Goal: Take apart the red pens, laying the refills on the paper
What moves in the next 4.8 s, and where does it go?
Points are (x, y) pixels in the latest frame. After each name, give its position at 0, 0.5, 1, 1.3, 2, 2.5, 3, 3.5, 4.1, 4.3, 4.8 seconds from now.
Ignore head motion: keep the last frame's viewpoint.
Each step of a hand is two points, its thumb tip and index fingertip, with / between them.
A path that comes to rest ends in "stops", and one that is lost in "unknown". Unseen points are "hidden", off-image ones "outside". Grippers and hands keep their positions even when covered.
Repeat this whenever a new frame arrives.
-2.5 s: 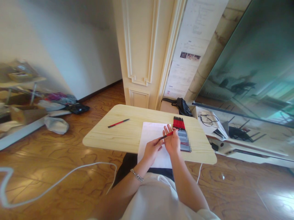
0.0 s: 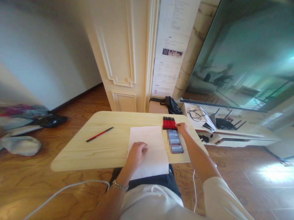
red pen barrel: (97, 135) (99, 136) (98, 137) (119, 134) (142, 150) (141, 153) (142, 152) (147, 151) (144, 160) (143, 160) (143, 164)
black pen grip tip: (110, 128) (110, 130) (110, 130) (125, 124) (143, 141) (142, 141) (143, 141) (144, 140) (145, 141) (145, 143) (146, 144)
left hand: (147, 149)/(148, 145) (101, 135)/(102, 132) (98, 139)/(100, 140) (118, 139)/(119, 138) (143, 153)/(141, 152) (140, 152)/(138, 155) (137, 155)/(136, 158) (138, 154)/(136, 157) (145, 150)/(148, 153) (147, 151)/(147, 153) (146, 152)/(148, 157)
right hand: (176, 125)/(176, 126) (157, 145)/(155, 141) (151, 148)/(150, 143) (150, 147)/(150, 143) (150, 147)/(150, 142) (153, 141)/(151, 140) (142, 139)/(147, 140) (140, 139)/(147, 137) (146, 139)/(142, 142) (146, 139)/(143, 140) (148, 140)/(144, 142)

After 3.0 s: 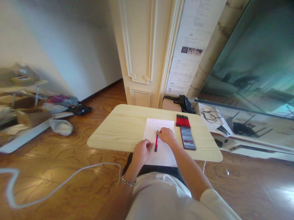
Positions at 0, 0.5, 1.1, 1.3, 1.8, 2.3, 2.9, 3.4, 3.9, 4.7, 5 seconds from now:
red pen barrel: (156, 144) (161, 143) (160, 149) (159, 149) (159, 152) (158, 154) stops
black pen grip tip: (157, 134) (158, 133) (161, 133) (161, 135) (162, 136) (162, 139) stops
left hand: (153, 144)/(151, 147) (154, 143)/(152, 146) (162, 140)/(163, 143) (163, 141)/(162, 143) (162, 142)/(163, 147) (162, 144)/(164, 148) (163, 145)/(164, 146) stops
right hand: (157, 132)/(161, 134) (155, 132)/(161, 131) (163, 131)/(158, 133) (162, 130)/(159, 132) (164, 132)/(160, 133) (163, 134)/(160, 136) (162, 134)/(161, 137) (163, 134)/(160, 134) (164, 135)/(160, 136) (164, 135)/(159, 135) (161, 135)/(160, 137)

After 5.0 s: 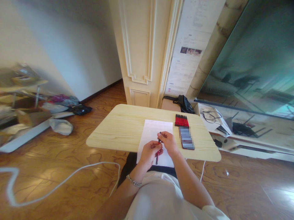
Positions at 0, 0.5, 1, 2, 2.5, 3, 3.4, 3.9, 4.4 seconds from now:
red pen barrel: (158, 154) (157, 153) (157, 154) (155, 155) stops
black pen grip tip: (159, 139) (159, 136) (159, 137) (160, 129) (153, 133) stops
left hand: (162, 145)/(161, 145) (161, 145)/(161, 144) (161, 144)/(162, 145) (158, 145)/(160, 144) (155, 144)/(156, 143) (155, 144)/(155, 142) (156, 145)/(158, 144) stops
right hand: (159, 134)/(158, 136) (161, 134)/(157, 134) (160, 135)/(157, 136) (159, 125)/(158, 126) (152, 133)/(155, 133) (153, 130)/(155, 133) (155, 137)/(155, 140) (158, 133)/(159, 136) (158, 135)/(160, 137)

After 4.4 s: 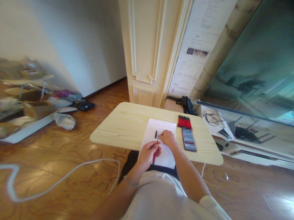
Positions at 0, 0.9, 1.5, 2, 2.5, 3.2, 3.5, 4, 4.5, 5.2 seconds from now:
red pen barrel: (155, 155) (158, 156) (157, 155) (158, 155) (158, 155) (158, 152) (158, 152) (159, 155) (159, 153) (160, 150)
thin pen refill: (158, 139) (163, 135) stops
right hand: (160, 135)/(162, 136) (165, 134)/(163, 135) (165, 135)/(165, 137) (165, 135)/(165, 136) (161, 137)/(160, 139) (160, 142)/(158, 145) (161, 143)/(158, 145) (163, 139)/(162, 138) (165, 135)/(165, 136) (169, 131)/(167, 132)

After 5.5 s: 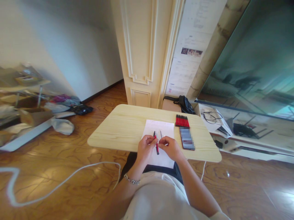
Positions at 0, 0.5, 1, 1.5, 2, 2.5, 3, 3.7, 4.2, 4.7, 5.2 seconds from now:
red pen barrel: (157, 145) (166, 136) (167, 138) (167, 138) (167, 138) (168, 137) (167, 138) (166, 135) (157, 143) (156, 146) (155, 145)
left hand: (158, 140)/(154, 139) (158, 141)/(156, 140) (158, 146)/(157, 145) (158, 146)/(157, 146) (158, 147)/(157, 147) (159, 148)/(158, 149) (159, 148)/(158, 149) (159, 146)/(159, 145) (159, 146)/(161, 141) (158, 145)/(159, 144) (158, 145)/(159, 145)
right hand: (159, 144)/(160, 143) (166, 136)/(167, 136) (167, 136)/(168, 138) (167, 136)/(168, 137) (168, 137)/(168, 140) (170, 140)/(170, 142) (166, 132)/(169, 135) (167, 131)/(166, 129) (158, 143)/(158, 142) (167, 134)/(165, 134) (165, 136)/(165, 136)

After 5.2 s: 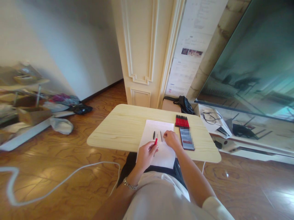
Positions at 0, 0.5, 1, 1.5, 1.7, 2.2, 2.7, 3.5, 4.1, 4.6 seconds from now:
thin pen refill: (161, 136) (161, 136) (161, 136) (161, 136) (161, 136) (161, 135) (166, 129) (159, 136) stops
right hand: (165, 136)/(165, 136) (165, 134)/(162, 133) (159, 140)/(157, 139) (163, 136)/(160, 134) (163, 135)/(163, 136) (162, 134)/(164, 134) (166, 127)/(165, 127) (158, 137)/(157, 139) (158, 138)/(158, 141) (160, 140)/(158, 139)

